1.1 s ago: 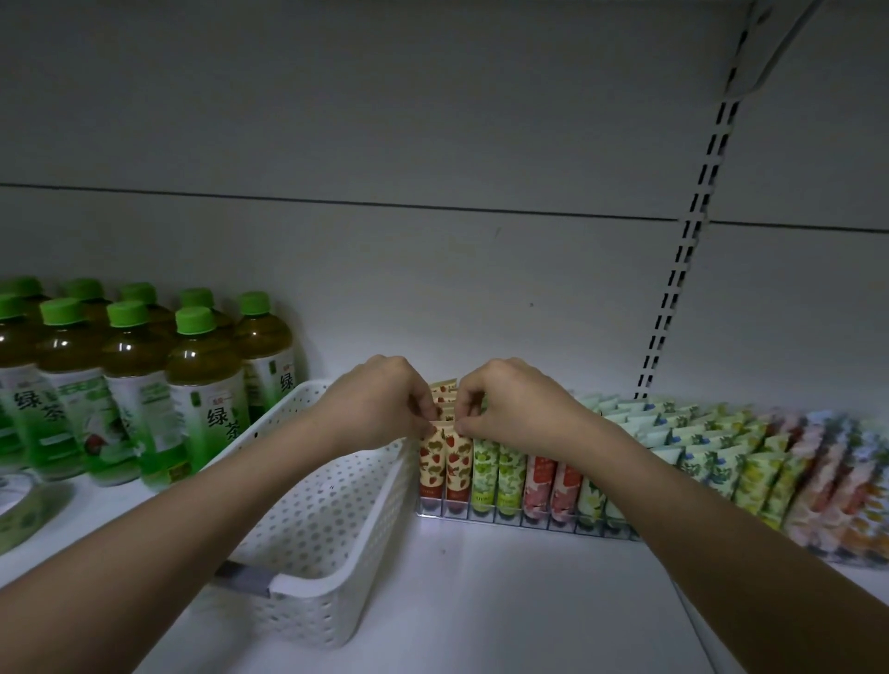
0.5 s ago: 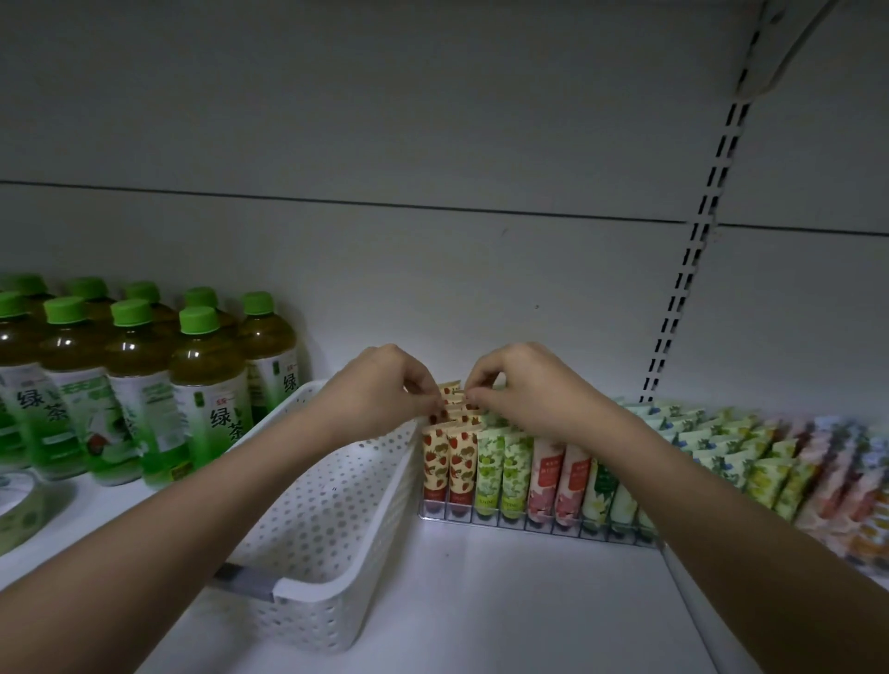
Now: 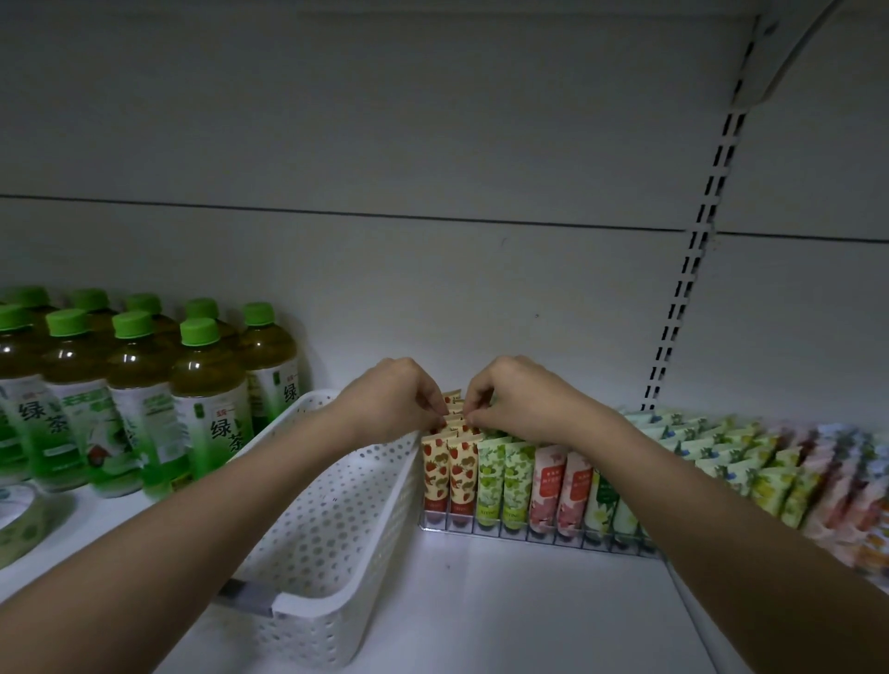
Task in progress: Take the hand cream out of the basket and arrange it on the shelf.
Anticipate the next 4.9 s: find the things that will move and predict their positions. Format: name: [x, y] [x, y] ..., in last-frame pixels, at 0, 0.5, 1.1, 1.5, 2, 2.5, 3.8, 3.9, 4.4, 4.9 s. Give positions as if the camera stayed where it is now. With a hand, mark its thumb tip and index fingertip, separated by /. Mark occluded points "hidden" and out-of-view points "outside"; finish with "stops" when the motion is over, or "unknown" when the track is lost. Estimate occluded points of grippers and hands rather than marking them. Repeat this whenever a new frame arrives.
left hand: [444, 420]/[449, 418] [441, 421]/[448, 421] [440, 420]/[449, 421] [444, 420]/[450, 419] [442, 409]/[447, 404] [443, 406]/[445, 409] [436, 395]/[441, 397] [435, 395]/[442, 397] [434, 396]/[447, 398] [444, 395]/[447, 397]
right hand: [464, 416]/[462, 420] [461, 419]/[455, 422] [462, 419]/[458, 421] [463, 411]/[459, 416] [470, 403]/[467, 402] [467, 405]/[470, 404] [485, 383]/[477, 389] [485, 382]/[476, 389] [480, 385]/[469, 389] [470, 380]/[473, 384]

